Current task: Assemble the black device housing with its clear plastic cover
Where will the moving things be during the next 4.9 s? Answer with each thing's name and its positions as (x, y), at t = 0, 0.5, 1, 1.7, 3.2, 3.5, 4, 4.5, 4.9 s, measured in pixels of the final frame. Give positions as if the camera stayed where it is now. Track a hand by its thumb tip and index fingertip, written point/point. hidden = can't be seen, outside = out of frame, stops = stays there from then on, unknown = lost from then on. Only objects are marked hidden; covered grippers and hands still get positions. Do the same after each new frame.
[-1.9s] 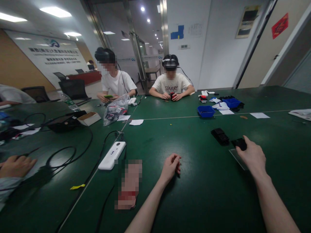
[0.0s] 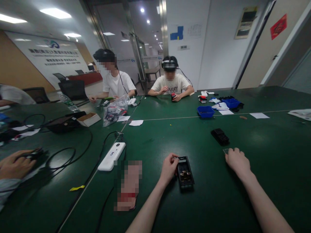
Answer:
black device housing: (185, 173) (185, 174) (185, 174) (185, 174) (184, 170) (190, 164) (235, 152) (239, 156) (241, 157)
clear plastic cover: (228, 153) (192, 161) (187, 170) (185, 170) (184, 168) (190, 163) hidden hidden hidden
right hand: (224, 153)/(226, 153) (193, 159)/(188, 152) (186, 162)/(186, 151) (184, 168)/(183, 156) (184, 163)/(182, 153) (191, 159)/(188, 149) (230, 154)/(226, 144) (233, 157)/(226, 147) (227, 155)/(225, 145)

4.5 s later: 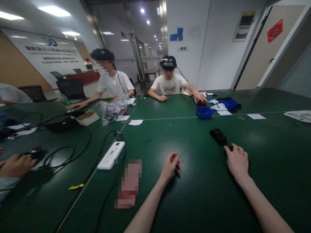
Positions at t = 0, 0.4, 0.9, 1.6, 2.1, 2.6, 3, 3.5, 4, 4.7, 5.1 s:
black device housing: (218, 137) (218, 137) (215, 135) (216, 134) (189, 152) (180, 162) (182, 167) stops
clear plastic cover: hidden hidden hidden hidden (217, 138) (217, 138) (217, 138) (217, 138) (200, 145) (192, 159) (194, 158)
left hand: (180, 156)/(179, 157) (180, 156)/(180, 158) (180, 156)/(180, 158) (180, 157)/(180, 159) (177, 155)/(177, 152) (175, 155)/(174, 152) (177, 158)/(178, 155) stops
right hand: (230, 156)/(224, 147) (225, 154)/(223, 145) (213, 137)/(219, 130) (216, 136)/(219, 129) (192, 148)/(188, 147) (184, 158)/(179, 160) (187, 158)/(184, 158) (206, 142)/(210, 135) (197, 150)/(197, 147) (193, 157)/(189, 150) (192, 151)/(191, 145)

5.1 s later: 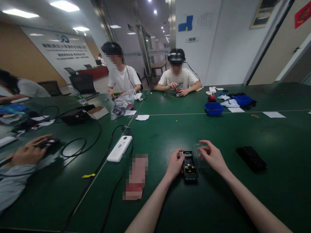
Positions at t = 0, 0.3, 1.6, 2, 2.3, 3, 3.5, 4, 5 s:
black device housing: (190, 166) (190, 167) (190, 167) (190, 166) (190, 166) (189, 166) (189, 166) (190, 166) (200, 146)
clear plastic cover: (202, 156) (194, 162) (190, 162) (190, 163) (190, 163) (189, 164) (190, 164) (190, 165) (201, 145)
left hand: (185, 155)/(186, 152) (185, 155)/(186, 152) (185, 155)/(185, 153) (185, 155)/(186, 153) (185, 155)/(185, 152) (184, 154)/(185, 153) (184, 154)/(185, 153) (186, 154)/(185, 152) (183, 152)/(181, 146)
right hand: (200, 149)/(198, 142) (193, 155)/(195, 146) (190, 157)/(191, 147) (190, 157)/(189, 148) (190, 158)/(188, 148) (191, 156)/(189, 149) (190, 157)/(188, 150) (191, 157)/(188, 151) (199, 147)/(199, 137)

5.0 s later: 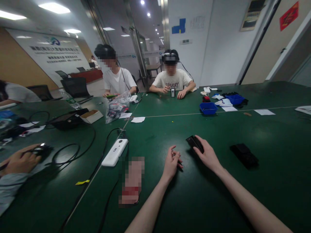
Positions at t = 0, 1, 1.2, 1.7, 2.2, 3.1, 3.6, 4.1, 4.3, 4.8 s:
black device housing: (244, 155) (244, 155) (244, 155) (239, 152) (238, 144) (188, 169) stops
black device housing: (196, 146) (220, 133) stops
clear plastic cover: hidden hidden hidden hidden hidden (239, 155) (239, 155) (215, 150) (201, 153) (200, 154)
left hand: (180, 152)/(177, 147) (182, 154)/(183, 156) stops
right hand: (195, 147)/(195, 137) (218, 140)/(214, 135) (217, 140)/(213, 133) (234, 150)/(236, 144) (228, 139)/(232, 133) (189, 157)/(184, 156) (219, 143)/(219, 143) (214, 151)/(215, 149) (199, 153)/(198, 150) (198, 148)/(195, 141)

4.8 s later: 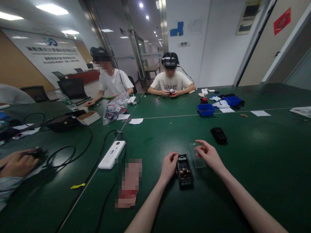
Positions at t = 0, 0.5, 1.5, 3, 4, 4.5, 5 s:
black device housing: (185, 171) (185, 171) (185, 171) (234, 152) (239, 156) stops
black device housing: (219, 135) (219, 135) (219, 135) (219, 135) (217, 133) (218, 131) (189, 152)
clear plastic cover: (198, 155) (185, 166) (185, 169) hidden hidden hidden hidden
left hand: (179, 155)/(180, 157) (181, 156)/(180, 157) (181, 156)/(180, 157) (180, 156)/(179, 156) (180, 156)/(180, 157) (181, 156)/(180, 158) (177, 154)/(178, 151)
right hand: (196, 149)/(193, 143) (183, 164)/(184, 153) (185, 164)/(182, 154) (231, 155)/(225, 145) (215, 135)/(221, 128) (217, 133)/(224, 126) (194, 148)/(189, 146)

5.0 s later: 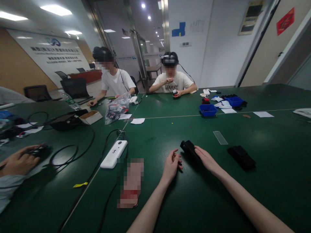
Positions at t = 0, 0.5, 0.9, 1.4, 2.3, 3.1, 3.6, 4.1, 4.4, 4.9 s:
black device housing: (191, 153) (182, 165) (185, 170) stops
clear plastic cover: (220, 137) (220, 137) (220, 137) (208, 144) (195, 154) (196, 158) (187, 165) (186, 166) stops
left hand: (179, 154)/(179, 151) (177, 154)/(179, 154) (180, 155)/(181, 156) stops
right hand: (196, 148)/(191, 147) (186, 158)/(186, 165) (206, 145)/(207, 139) (202, 149)/(204, 143) (195, 154)/(192, 147) (193, 151)/(191, 145) (184, 161)/(185, 150) (183, 163)/(184, 152) stops

